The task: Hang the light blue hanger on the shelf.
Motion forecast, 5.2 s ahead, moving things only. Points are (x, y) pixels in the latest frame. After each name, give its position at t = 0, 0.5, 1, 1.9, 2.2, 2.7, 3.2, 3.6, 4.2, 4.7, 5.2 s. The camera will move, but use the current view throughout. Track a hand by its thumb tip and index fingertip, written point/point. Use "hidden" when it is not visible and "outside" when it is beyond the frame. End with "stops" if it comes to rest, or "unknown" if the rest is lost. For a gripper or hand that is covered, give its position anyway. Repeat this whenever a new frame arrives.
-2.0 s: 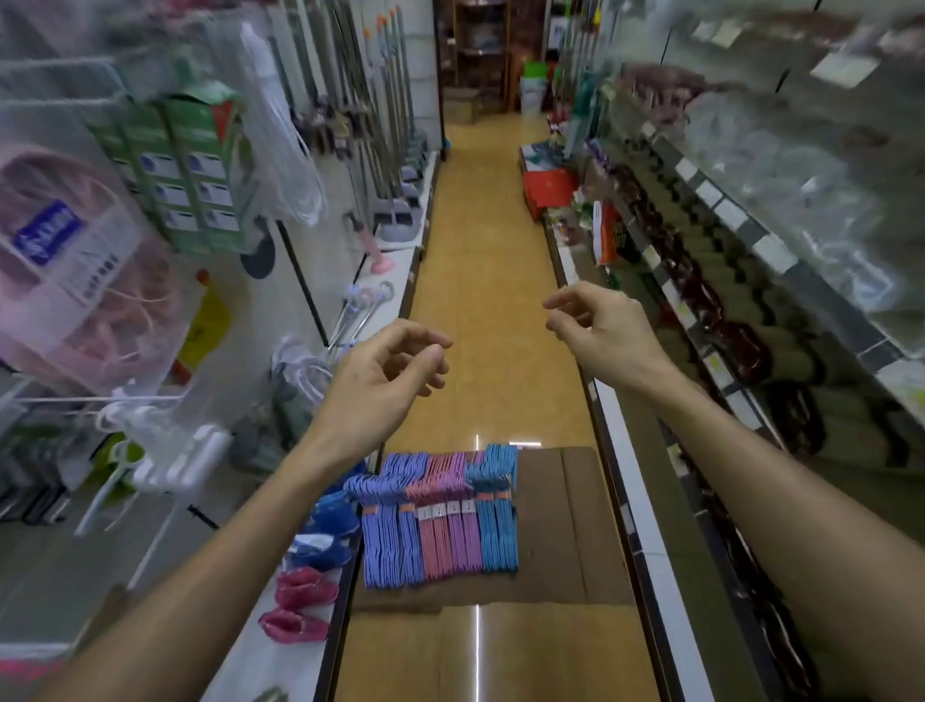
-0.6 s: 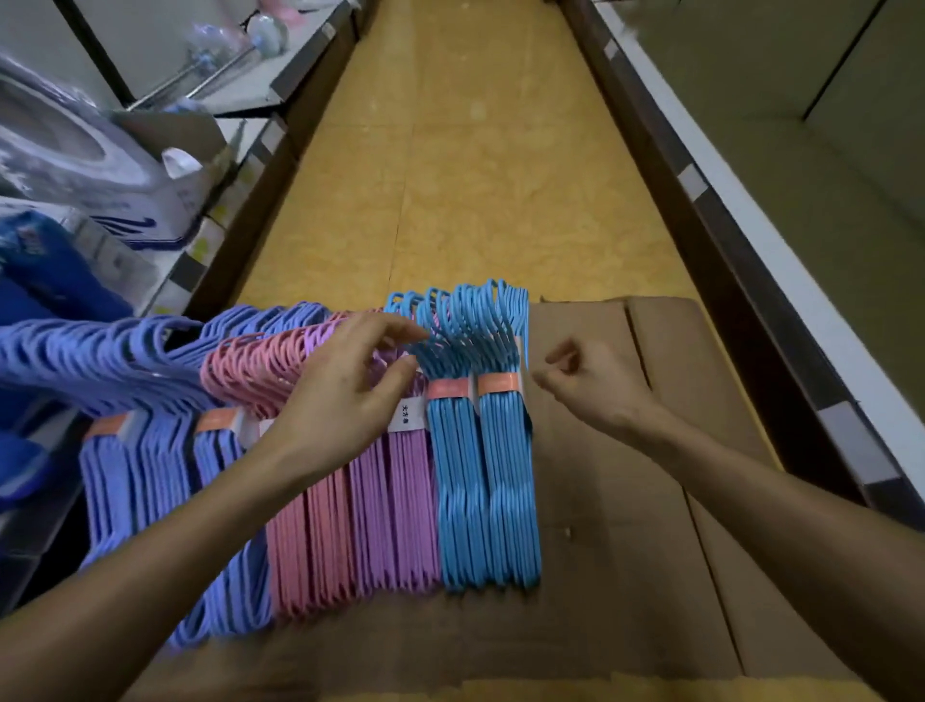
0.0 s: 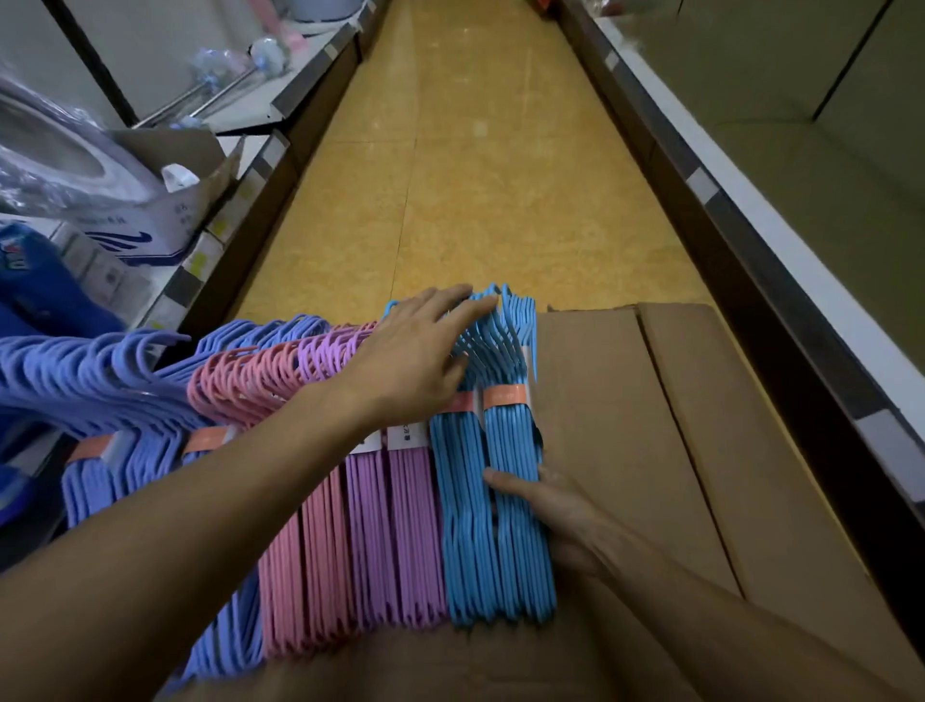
bundle of light blue hangers: (488, 441) (591, 456) (633, 455) (633, 434) (636, 425) (619, 413) hidden hidden hidden hidden hidden
left hand: (460, 354)/(492, 288) (563, 375)/(599, 299) (622, 365)/(668, 323) (533, 357)/(548, 331) (532, 389)/(523, 394) (465, 321)/(479, 348) unknown
right hand: (484, 480)/(483, 473) (600, 479)/(587, 478) (604, 509)/(652, 450) (652, 472)/(702, 432) (674, 471)/(685, 432) (690, 468)/(669, 430) unknown

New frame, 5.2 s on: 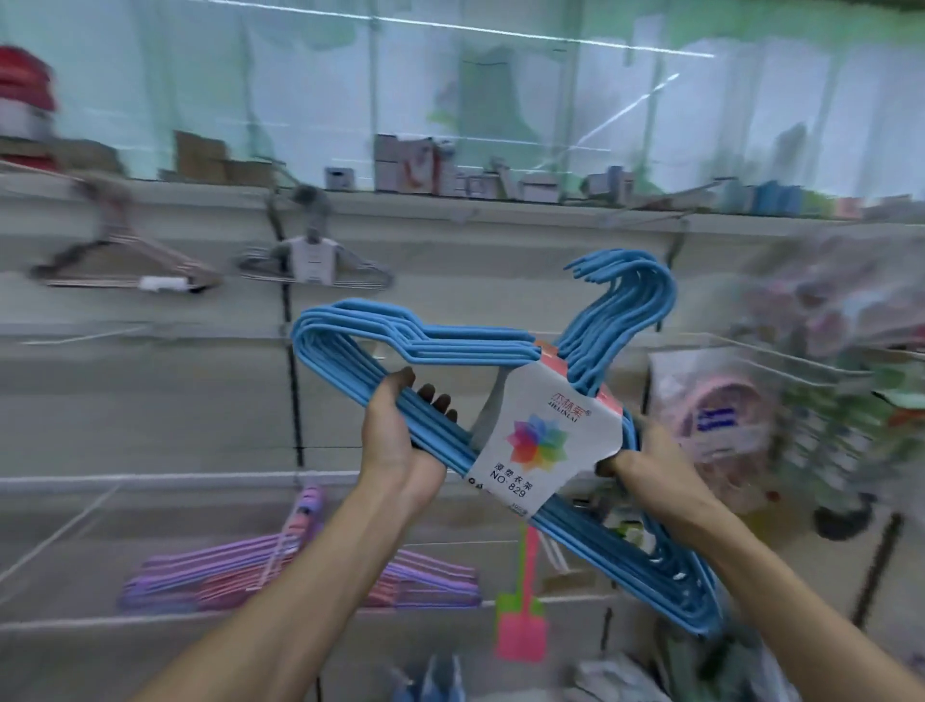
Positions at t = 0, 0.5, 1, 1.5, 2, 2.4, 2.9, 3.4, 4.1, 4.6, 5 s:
bundle of light blue hangers: (543, 434) (136, 392) outside outside outside outside outside outside outside outside outside
left hand: (420, 371)/(425, 383) outside outside outside outside outside outside outside outside outside outside
right hand: (598, 471)/(580, 428) (225, 420)/(192, 393) outside outside outside outside outside outside outside outside outside

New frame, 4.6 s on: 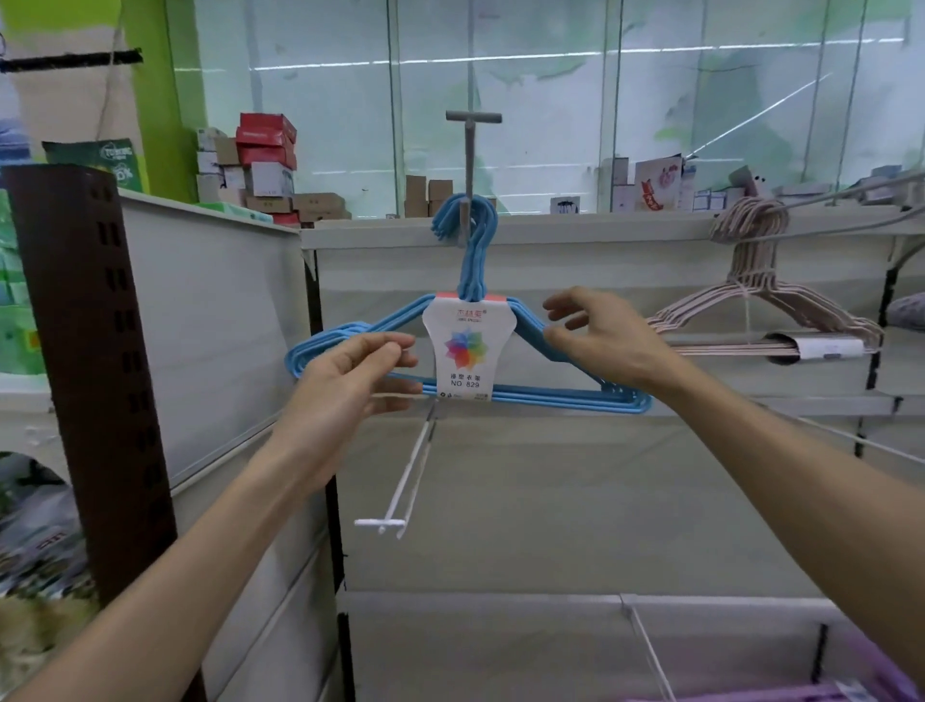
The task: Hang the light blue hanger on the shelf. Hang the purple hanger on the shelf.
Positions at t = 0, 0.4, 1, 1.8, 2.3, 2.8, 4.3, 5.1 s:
left hand: (392, 349)/(414, 343) (624, 381)/(639, 371) outside unknown
right hand: (545, 324)/(545, 299) (725, 333)/(712, 317) outside unknown

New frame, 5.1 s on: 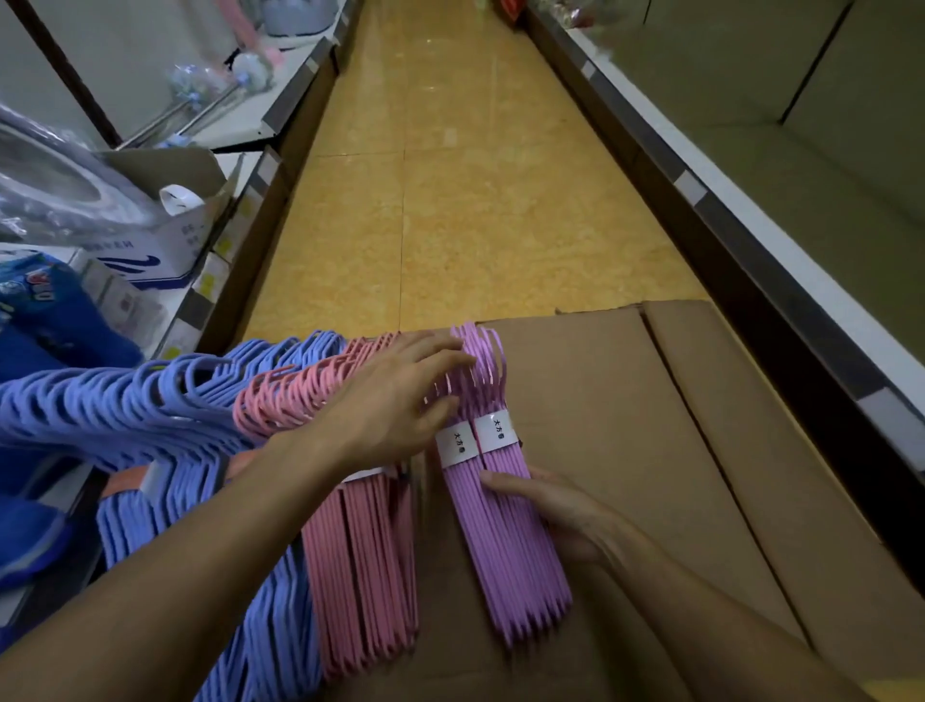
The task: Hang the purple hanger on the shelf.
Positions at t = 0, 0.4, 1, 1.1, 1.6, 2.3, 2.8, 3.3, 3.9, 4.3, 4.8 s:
bundle of purple hangers: (487, 470) (554, 478) (549, 466) (547, 466) (545, 445) (544, 326) (535, 329) hidden hidden hidden hidden
left hand: (453, 396)/(472, 351) (527, 406)/(561, 359) (541, 390)/(574, 355) (542, 391)/(572, 355) (546, 352)/(560, 323) (454, 249)/(467, 269) (409, 234)/(416, 269) unknown
right hand: (479, 486)/(474, 478) (546, 489)/(545, 483) (505, 513)/(584, 426) (517, 506)/(588, 426) (536, 474)/(586, 413) (609, 409)/(596, 334) (588, 387)/(581, 366) unknown

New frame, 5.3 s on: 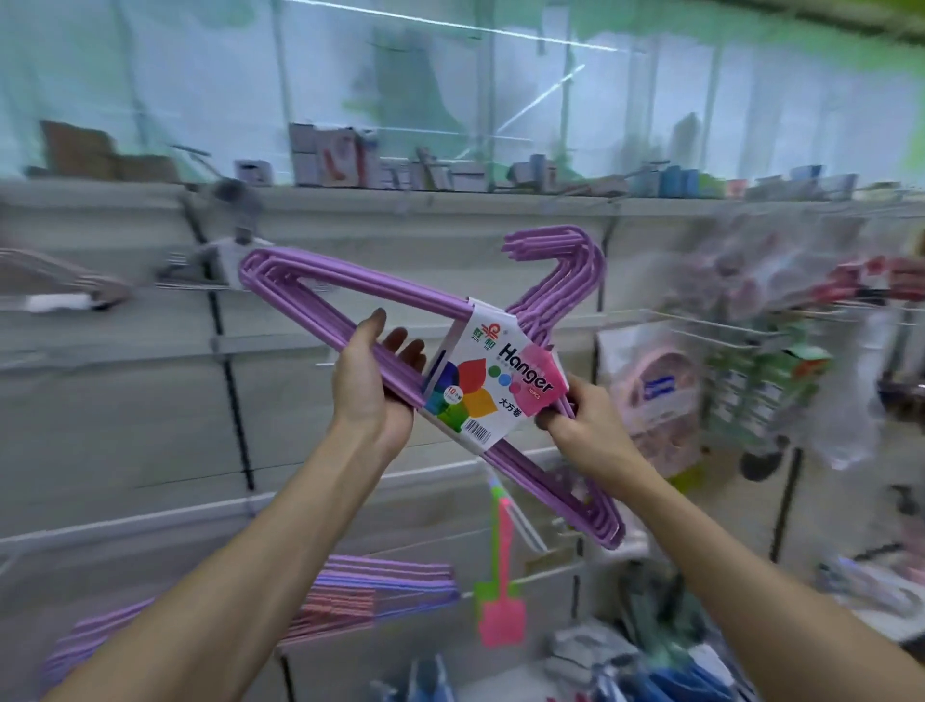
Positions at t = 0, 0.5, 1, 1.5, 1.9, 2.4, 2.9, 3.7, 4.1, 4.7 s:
bundle of purple hangers: (491, 376) (94, 399) outside outside outside outside outside outside outside outside
left hand: (392, 315)/(397, 328) outside outside outside outside outside outside outside outside outside
right hand: (539, 421)/(530, 414) (177, 439)/(140, 420) outside outside outside outside outside outside outside outside

